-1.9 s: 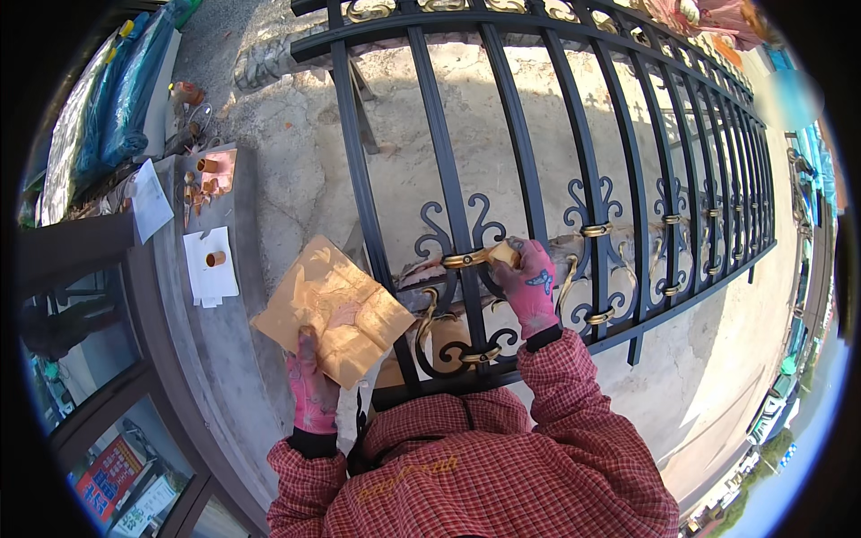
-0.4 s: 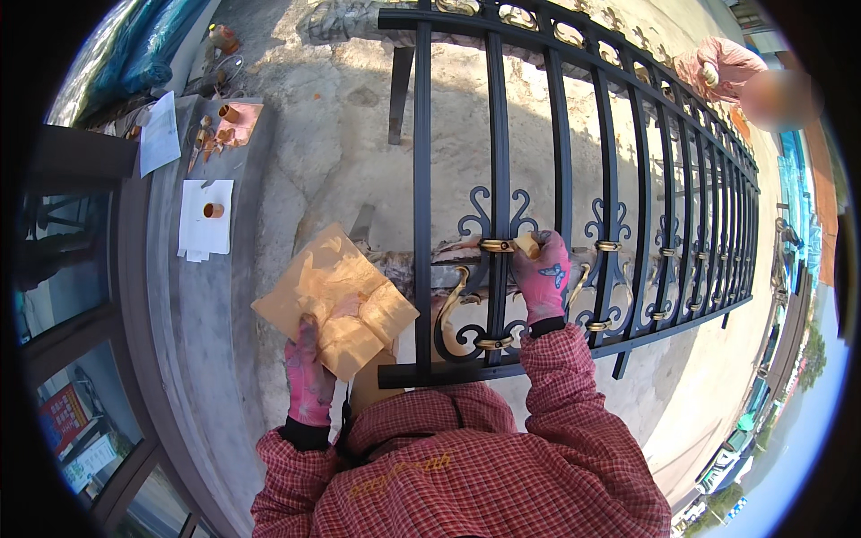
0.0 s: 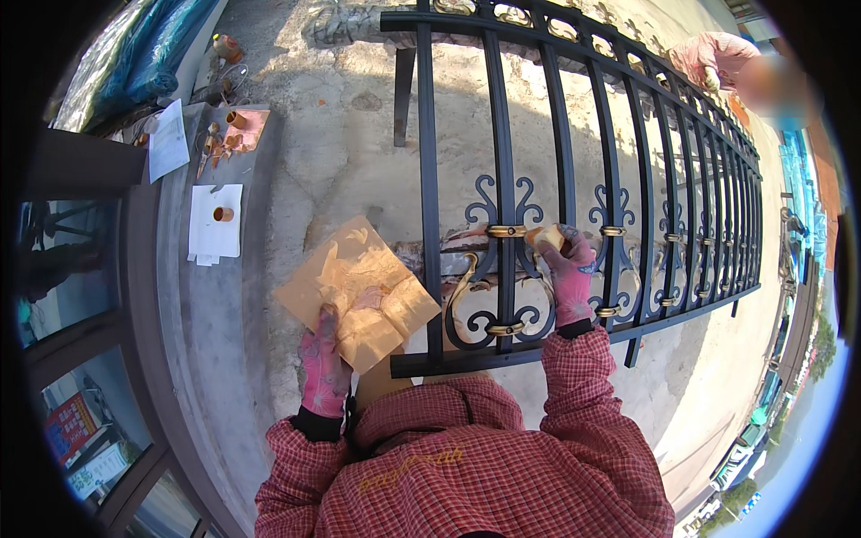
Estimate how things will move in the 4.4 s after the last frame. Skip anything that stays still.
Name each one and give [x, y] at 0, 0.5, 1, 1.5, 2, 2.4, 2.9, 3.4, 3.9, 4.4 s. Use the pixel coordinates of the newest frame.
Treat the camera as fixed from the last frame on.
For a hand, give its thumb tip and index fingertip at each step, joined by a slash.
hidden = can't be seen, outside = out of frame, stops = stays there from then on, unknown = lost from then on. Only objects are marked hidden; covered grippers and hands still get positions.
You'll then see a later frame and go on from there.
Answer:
gold-stained cardboard palette: [357, 293] [410, 317] [452, 369] [428, 446] [459, 474] [474, 480] [478, 476] stops
small yellow sponge: [546, 239] [486, 310] [499, 366] [516, 310] [491, 311] [473, 312] [510, 309] [516, 307] [516, 308] [486, 315]
left hand: [325, 310]/[333, 294] [380, 333]/[387, 313] [436, 396]/[433, 373] [423, 475]/[415, 454] [465, 497]/[453, 480] [482, 505]/[468, 486] [487, 501]/[473, 483] stops
right hand: [543, 243]/[554, 228] [502, 318]/[482, 297] [510, 353]/[489, 360] [529, 308]/[508, 309] [492, 303]/[480, 313] [479, 307]/[464, 314] [517, 302]/[506, 311] [528, 301]/[515, 307] [527, 304]/[514, 310] [492, 308]/[475, 314]

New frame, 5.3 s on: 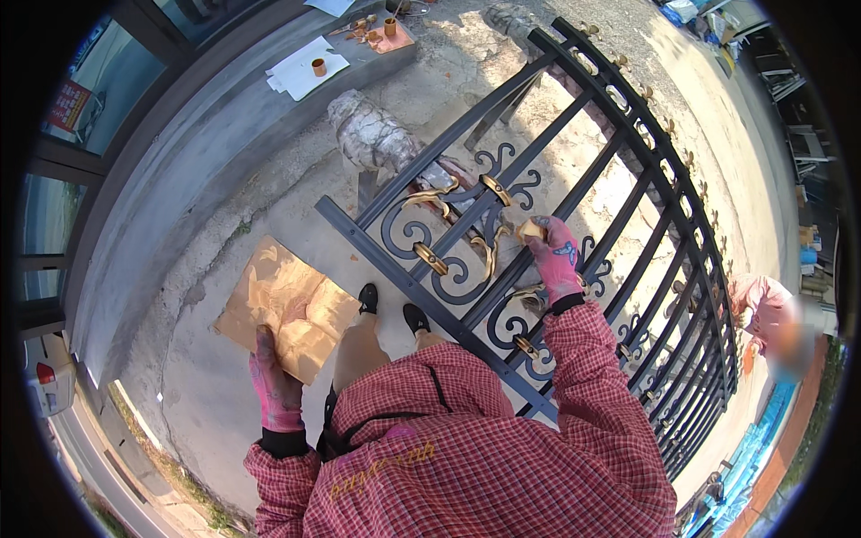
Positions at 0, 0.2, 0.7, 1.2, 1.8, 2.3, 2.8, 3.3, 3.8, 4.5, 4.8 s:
gold-stained cardboard palette: [288, 308] [279, 293] [276, 290] [283, 297] [284, 289] [286, 282] [345, 252] [433, 261] [453, 258] [476, 200] [482, 200]
small yellow sponge: [530, 231] [509, 231] [510, 228] [522, 227] [507, 244] [478, 250] [515, 277] [487, 289] [551, 301] [575, 303] [581, 312]
left hand: [255, 330]/[270, 312] [245, 312]/[260, 296] [244, 309]/[258, 295] [248, 314]/[265, 300] [251, 306]/[265, 291] [252, 296]/[269, 284] [306, 255]/[323, 250] [407, 254]/[415, 252] [430, 247]/[430, 244] [463, 179]/[452, 179] [474, 177]/[460, 178]
right hand: [529, 240]/[534, 221] [516, 236]/[516, 217] [512, 237]/[509, 219] [521, 238]/[520, 220] [513, 254]/[512, 237] [483, 261]/[483, 241] [504, 284]/[520, 261] [482, 305]/[505, 278] [544, 309]/[563, 293] [574, 301]/[584, 302] [576, 306]/[586, 308]

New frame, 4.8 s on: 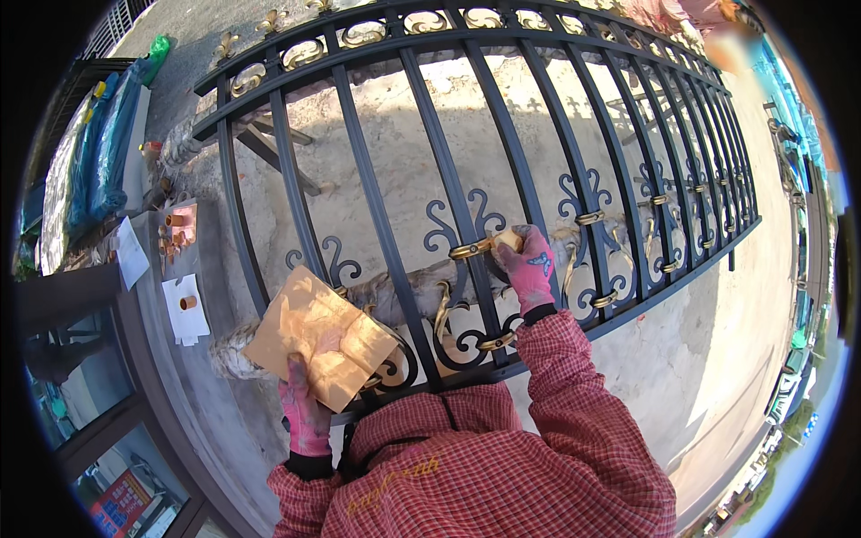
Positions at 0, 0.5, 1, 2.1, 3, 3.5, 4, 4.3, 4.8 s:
gold-stained cardboard palette: [320, 338] [323, 335] [323, 333] [316, 335] [333, 341] [395, 355] [399, 363] [374, 385] [392, 406]
small yellow sponge: [507, 242] [499, 243] [504, 240] [497, 238] [529, 236] [489, 315] [497, 317] [524, 246] [512, 240]
left hand: [291, 358]/[296, 339] [295, 356]/[299, 338] [295, 356]/[299, 339] [287, 357]/[292, 341] [305, 368]/[306, 347] [369, 378]/[371, 359] [373, 386]/[376, 366] [357, 416]/[357, 388] [377, 438]/[369, 411]
right hand: [497, 246]/[509, 232] [498, 247]/[506, 234] [494, 248]/[508, 232] [493, 244]/[507, 228] [524, 242]/[535, 224] [494, 331]/[494, 301] [507, 331]/[499, 306] [531, 255]/[523, 238] [517, 246]/[506, 232]

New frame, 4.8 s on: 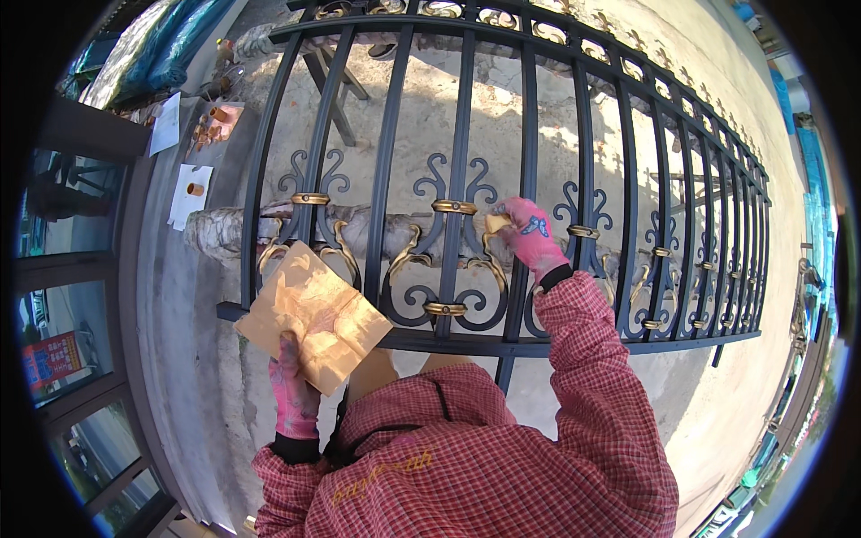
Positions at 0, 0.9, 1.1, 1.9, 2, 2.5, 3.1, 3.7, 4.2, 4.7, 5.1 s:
gold-stained cardboard palette: [313, 317] [319, 330] [317, 328] [314, 334] [314, 334] [306, 352] [279, 362] [268, 373] stops
small yellow sponge: [498, 223] [493, 243] [491, 246] [504, 256] [505, 257] [497, 278] [437, 244] [421, 250] [414, 237] [417, 234] [422, 216]
left hand: [283, 335]/[292, 317] [287, 350]/[295, 333] [287, 349]/[294, 332] [285, 355]/[293, 336] [285, 356]/[292, 338] [279, 371]/[286, 352] [257, 382]/[266, 368] [249, 397]/[257, 382] stops
right hand: [501, 232]/[495, 213] [506, 249]/[493, 236] [506, 247]/[494, 235] [520, 260]/[509, 245] [518, 262]/[507, 248] [501, 283]/[493, 266] [443, 258]/[437, 235] [426, 265]/[418, 245] [420, 252]/[412, 233] [428, 238]/[413, 224] [432, 219]/[414, 212]

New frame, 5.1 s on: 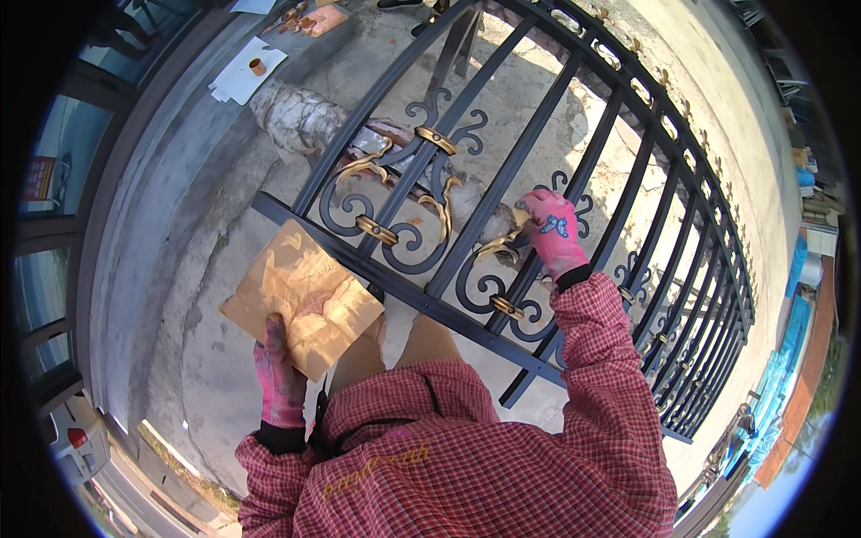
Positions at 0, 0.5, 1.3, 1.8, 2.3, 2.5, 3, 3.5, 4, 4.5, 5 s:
gold-stained cardboard palette: [301, 299] [305, 299] [365, 293] [409, 299] [348, 303] [341, 319] [330, 335] [327, 336] [325, 335] [336, 339] [340, 344]
small yellow sponge: [522, 217] [518, 234] [501, 272] [469, 324] [514, 294] [500, 298] [505, 296] [501, 297] [518, 304] [517, 312] [534, 311]
left hand: [272, 319]/[278, 304] [276, 320]/[285, 305] [332, 304]/[347, 292] [374, 300]/[384, 286] [315, 316]/[324, 299] [312, 335]/[319, 317] [305, 356]/[311, 337] [298, 360]/[307, 341] [298, 359]/[308, 340] [308, 362]/[314, 342] [314, 368]/[317, 344]
right hand: [529, 225]/[517, 210] [530, 238]/[517, 227] [498, 288]/[506, 254] [478, 337]/[480, 305] [516, 304]/[510, 284] [513, 301]/[500, 291] [514, 295]/[501, 290] [512, 297]/[501, 289] [525, 303]/[512, 295] [529, 311]/[516, 307] [541, 315]/[534, 306]

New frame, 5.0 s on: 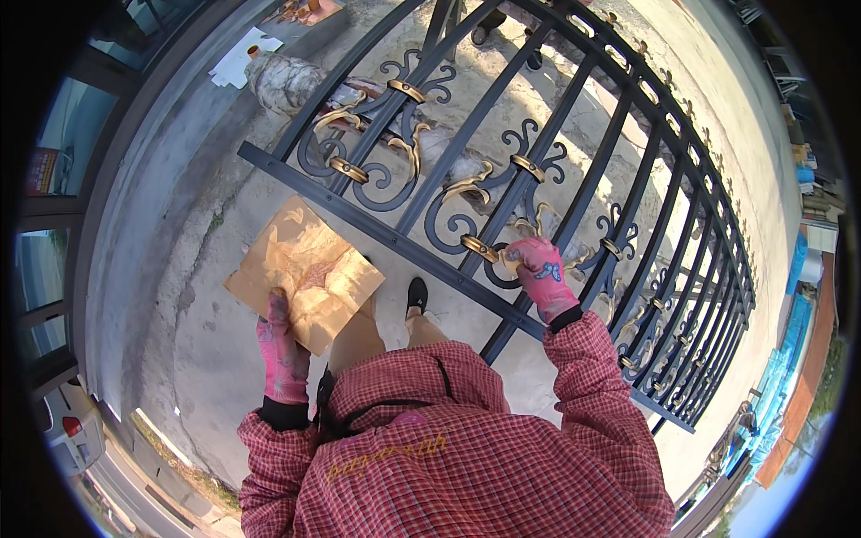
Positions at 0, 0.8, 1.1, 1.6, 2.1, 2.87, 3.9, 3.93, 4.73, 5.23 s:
gold-stained cardboard palette: [304, 274] [394, 182] [437, 196] [455, 146] [454, 138] [465, 136] [477, 153] [479, 152] [490, 172] [507, 232]
small yellow sponge: [510, 258] [518, 246] [495, 235] [508, 291] [488, 273] [569, 296] [577, 295] [574, 291] [617, 265] [617, 265]
left hand: [274, 292]/[283, 277] [360, 175]/[370, 173] [407, 178]/[414, 179] [434, 124]/[435, 130] [433, 114]/[430, 118] [452, 113]/[448, 117] [467, 127]/[456, 130] [470, 127]/[458, 129] [485, 154]/[469, 154] [506, 226]/[482, 215]
right hand: [518, 264]/[509, 252] [507, 255]/[537, 237] [484, 247]/[513, 224] [503, 296]/[520, 291] [488, 277]/[509, 276] [559, 302]/[577, 297] [570, 298]/[584, 298] [567, 296]/[582, 294] [614, 266]/[622, 265] [613, 270]/[623, 264]

